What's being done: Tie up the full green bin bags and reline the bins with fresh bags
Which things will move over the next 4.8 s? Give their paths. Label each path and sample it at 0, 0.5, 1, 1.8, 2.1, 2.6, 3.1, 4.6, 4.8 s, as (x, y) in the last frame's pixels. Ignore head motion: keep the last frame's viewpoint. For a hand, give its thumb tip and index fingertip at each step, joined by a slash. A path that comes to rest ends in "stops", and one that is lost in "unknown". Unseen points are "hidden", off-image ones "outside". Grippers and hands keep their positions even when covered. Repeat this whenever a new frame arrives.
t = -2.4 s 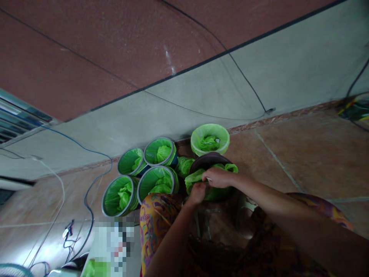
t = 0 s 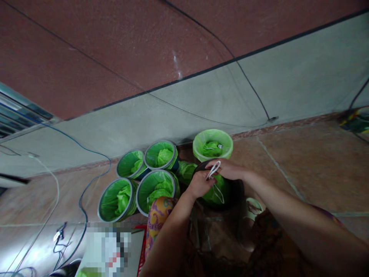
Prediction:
left hand: (214, 180)/(217, 178) (208, 173)/(212, 170) (202, 175)/(203, 175) (198, 171)/(197, 179) (204, 168)/(204, 171) (210, 170)/(211, 175) (207, 169)/(208, 172) (207, 174)/(211, 168) (205, 172)/(205, 166)
right hand: (215, 171)/(209, 173) (209, 176)/(205, 176) (204, 174)/(203, 176) unknown

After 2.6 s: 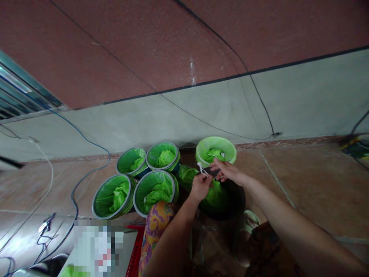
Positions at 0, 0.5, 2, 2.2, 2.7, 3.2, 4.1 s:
left hand: (214, 176)/(214, 181) (211, 175)/(211, 178) (210, 180)/(215, 174) (208, 178)/(209, 172) (210, 181)/(211, 178) (209, 182)/(211, 181) (209, 181)/(211, 181)
right hand: (212, 159)/(209, 169) (210, 184)/(214, 184) (212, 177)/(210, 180) (209, 179)/(210, 181) stops

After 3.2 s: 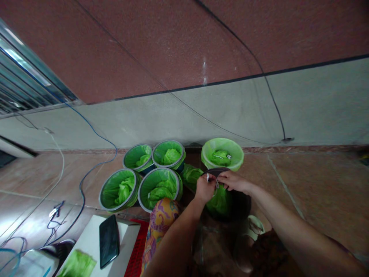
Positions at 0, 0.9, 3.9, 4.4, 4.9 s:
full green drawstring bin bag: (220, 200) (220, 201) hidden (185, 174) (185, 174)

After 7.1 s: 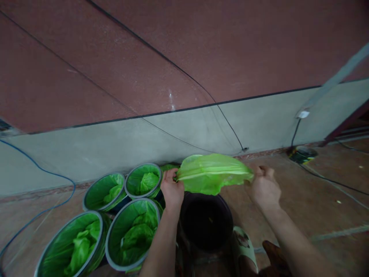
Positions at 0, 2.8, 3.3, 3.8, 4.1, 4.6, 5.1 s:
fresh green bin bag: (213, 174) (210, 237) (211, 249) outside outside outside outside
right hand: (248, 178)/(250, 167) outside outside (210, 214)/(201, 230) (205, 233)/(200, 242) (238, 221)/(229, 215) (256, 235)/(238, 204)

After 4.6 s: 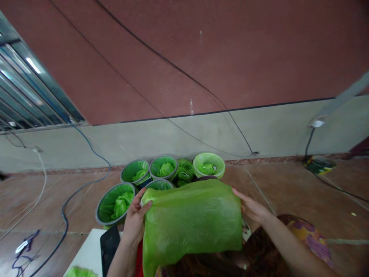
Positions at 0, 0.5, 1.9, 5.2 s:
fresh green bin bag: (193, 219) (194, 207) (205, 199) (206, 194)
left hand: (153, 201)/(145, 187) (150, 199)/(148, 185) (158, 185)/(164, 185) (195, 188)/(195, 190)
right hand: (232, 189)/(227, 188) (240, 192)/(233, 178) (254, 167)/(252, 168) (213, 188)/(212, 184)

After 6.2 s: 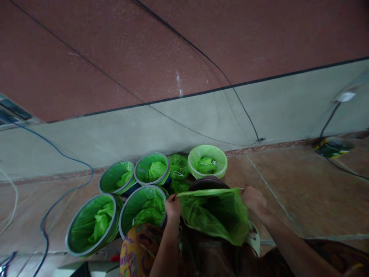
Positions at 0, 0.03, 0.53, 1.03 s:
left hand: (178, 196)/(181, 194) (178, 196)/(181, 194) (193, 194)/(194, 193) (188, 197)/(186, 187)
right hand: (241, 192)/(240, 196) (243, 194)/(242, 197) (215, 190)/(214, 188) (224, 188)/(220, 182)

